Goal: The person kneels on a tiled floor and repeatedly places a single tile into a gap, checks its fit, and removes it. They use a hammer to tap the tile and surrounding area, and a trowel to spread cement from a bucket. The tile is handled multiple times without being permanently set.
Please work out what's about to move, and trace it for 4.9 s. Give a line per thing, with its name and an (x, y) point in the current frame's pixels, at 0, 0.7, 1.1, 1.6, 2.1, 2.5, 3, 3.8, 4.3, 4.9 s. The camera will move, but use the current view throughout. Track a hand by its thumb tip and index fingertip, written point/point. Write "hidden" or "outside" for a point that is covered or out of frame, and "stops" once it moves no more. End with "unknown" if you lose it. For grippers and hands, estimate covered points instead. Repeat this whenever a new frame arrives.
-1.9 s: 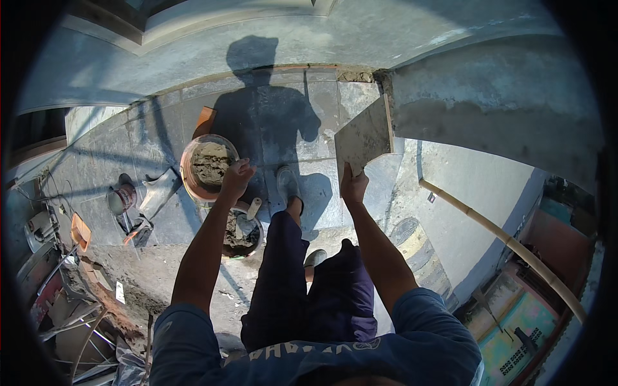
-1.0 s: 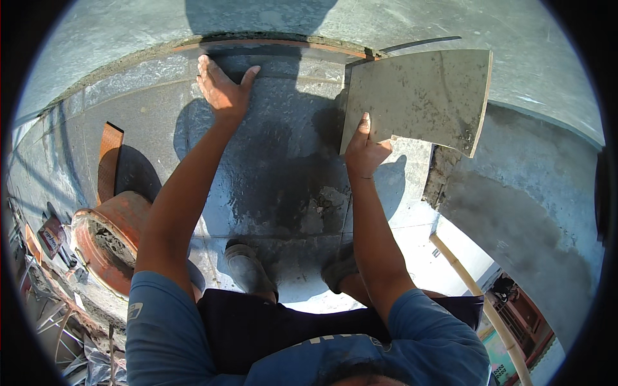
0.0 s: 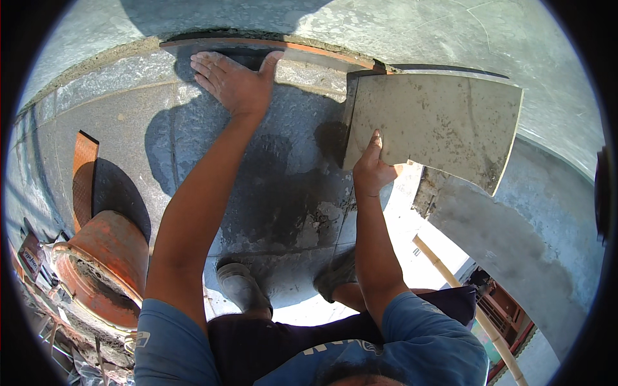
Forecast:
notched cream ceramic tile: (435, 125) (432, 118) (416, 98) (422, 103) (429, 106) (428, 128) (436, 165) (364, 146) (366, 133) (334, 172)
left hand: (283, 56)/(201, 56) (280, 54)/(200, 52) (316, 55)/(230, 45) (321, 57)/(236, 48) (325, 56)/(238, 47) (326, 60)/(243, 50) (324, 61)/(243, 49) (85, 212)/(76, 192) (93, 308)/(91, 309) (100, 276)/(94, 279)
right hand: (373, 137)/(376, 136) (374, 133)/(375, 130) (374, 130)/(373, 128) (376, 132)/(377, 130) (376, 127)/(378, 127) (370, 136)/(370, 136) (397, 185)/(398, 182) (359, 176)/(356, 172) (355, 176)/(351, 174) (292, 152)/(319, 145)

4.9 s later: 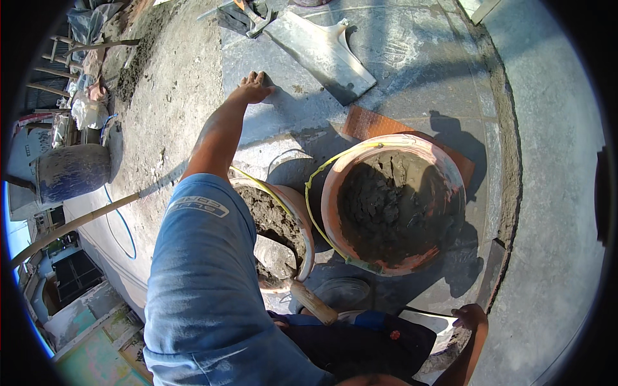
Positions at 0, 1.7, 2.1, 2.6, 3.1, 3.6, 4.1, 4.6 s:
orange-handled claw hammer: (251, 14) outside (550, 309) (423, 338) (430, 327) (435, 330) (436, 329) (433, 317)
left hand: (275, 89)/(262, 72) outside/(240, 11) (460, 343)/(474, 322) (423, 305)/(434, 298) (474, 294)/(484, 263) (474, 294)/(484, 263) (473, 294)/(483, 263) (480, 259)/(492, 227)

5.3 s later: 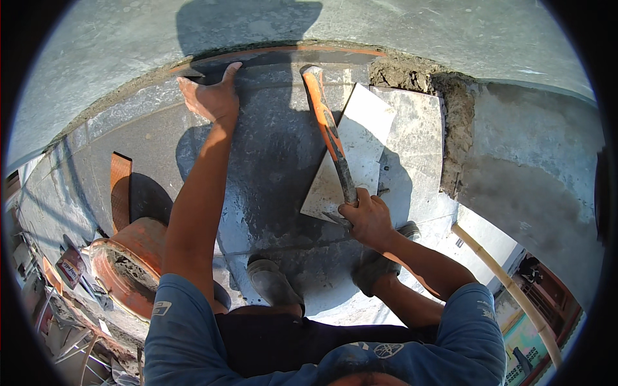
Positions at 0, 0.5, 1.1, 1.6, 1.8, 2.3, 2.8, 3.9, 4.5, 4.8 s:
orange-handled claw hammer: (332, 143) (320, 138) (305, 139) (332, 137) (326, 141) (328, 140) (324, 145) (327, 138) (342, 138) (294, 159)
left hand: (241, 63)/(179, 79) (244, 62)/(178, 78) (247, 61)/(183, 75) (298, 60)/(226, 67) (296, 60)/(224, 67) unknown
right hand: (349, 214)/(344, 212) (336, 214)/(332, 213) (329, 214)/(321, 209) (344, 215)/(339, 211) (343, 217)/(338, 215) (344, 229)/(336, 216) (343, 225)/(336, 218) (343, 219)/(337, 211) (351, 227)/(344, 215) (339, 248)/(330, 244)

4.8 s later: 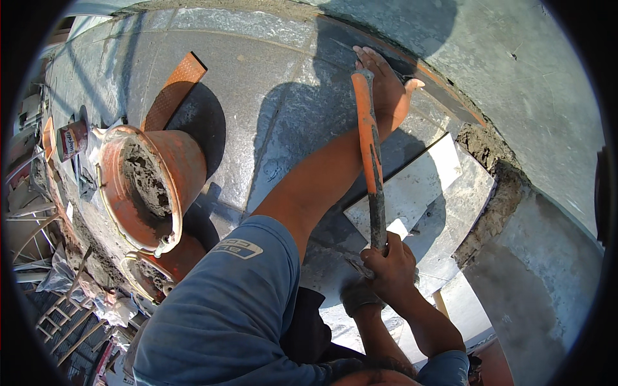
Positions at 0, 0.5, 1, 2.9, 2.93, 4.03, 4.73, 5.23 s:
orange-handled claw hammer: (372, 164) (355, 121) (363, 132) (426, 192) (421, 188) (405, 162) (327, 209) (305, 199)
left hand: (424, 83)/(365, 52) (420, 84)/(368, 51) (420, 84)/(368, 52) (375, 63)/(326, 37) (363, 58)/(314, 35) (338, 39)/(306, 31) (332, 34)/(302, 29) (330, 31)/(298, 27)
right hand: (367, 262)/(364, 255) (391, 198)/(395, 203) (387, 225)/(390, 229) (392, 266)/(394, 255) (391, 264)/(392, 254) (390, 232)/(388, 231) (328, 271)/(329, 270) (304, 257)/(303, 249)

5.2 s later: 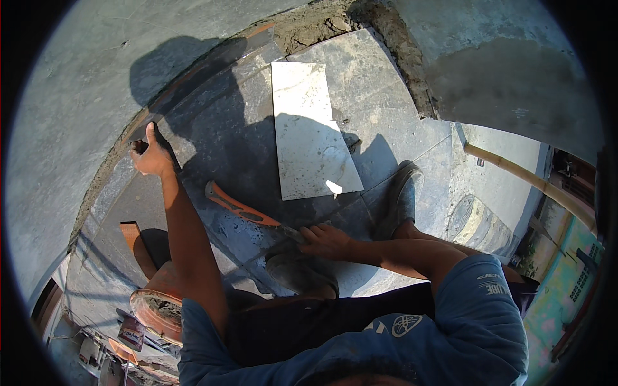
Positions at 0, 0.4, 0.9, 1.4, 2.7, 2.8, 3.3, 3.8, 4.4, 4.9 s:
notched cream ceramic tile: (309, 133) (309, 133) (304, 130) (336, 106) (336, 25) (334, 24) (338, 24) (341, 24) (324, 18) (208, 92)
left hand: (150, 122)/(140, 141) (149, 124)/(137, 144) (285, 128)/(266, 124) (299, 101)/(288, 91) (271, 100)/(261, 88) (271, 101)/(260, 88) (208, 90)/(161, 126) (218, 68)/(165, 114) (219, 68)/(162, 113) (251, 157)/(185, 133)
right hand: (312, 250)/(304, 246) (310, 246)/(298, 241) (319, 166)/(344, 136) (335, 140)/(341, 120) (304, 69)/(313, 59) (302, 70)/(311, 60) (305, 70)/(312, 62) (307, 71)/(320, 61) (304, 63)/(315, 51) (222, 147)/(223, 136)

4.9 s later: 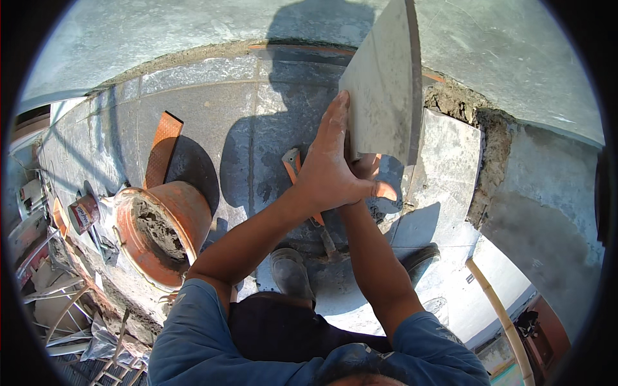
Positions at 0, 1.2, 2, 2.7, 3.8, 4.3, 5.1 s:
notched cream ceramic tile: (384, 89) (214, 70) (212, 73) (230, 70) (234, 62) (234, 60) (238, 54)
left hand: (380, 168)/(336, 98) (229, 81)/(223, 78) (232, 80)/(223, 76) (257, 83)/(247, 85) (259, 77)/(253, 81) (260, 78)/(249, 77) (261, 71)/(254, 80)
right hand: (343, 134)/(349, 126) (296, 215)/(304, 194) (315, 201)/(327, 177) stops

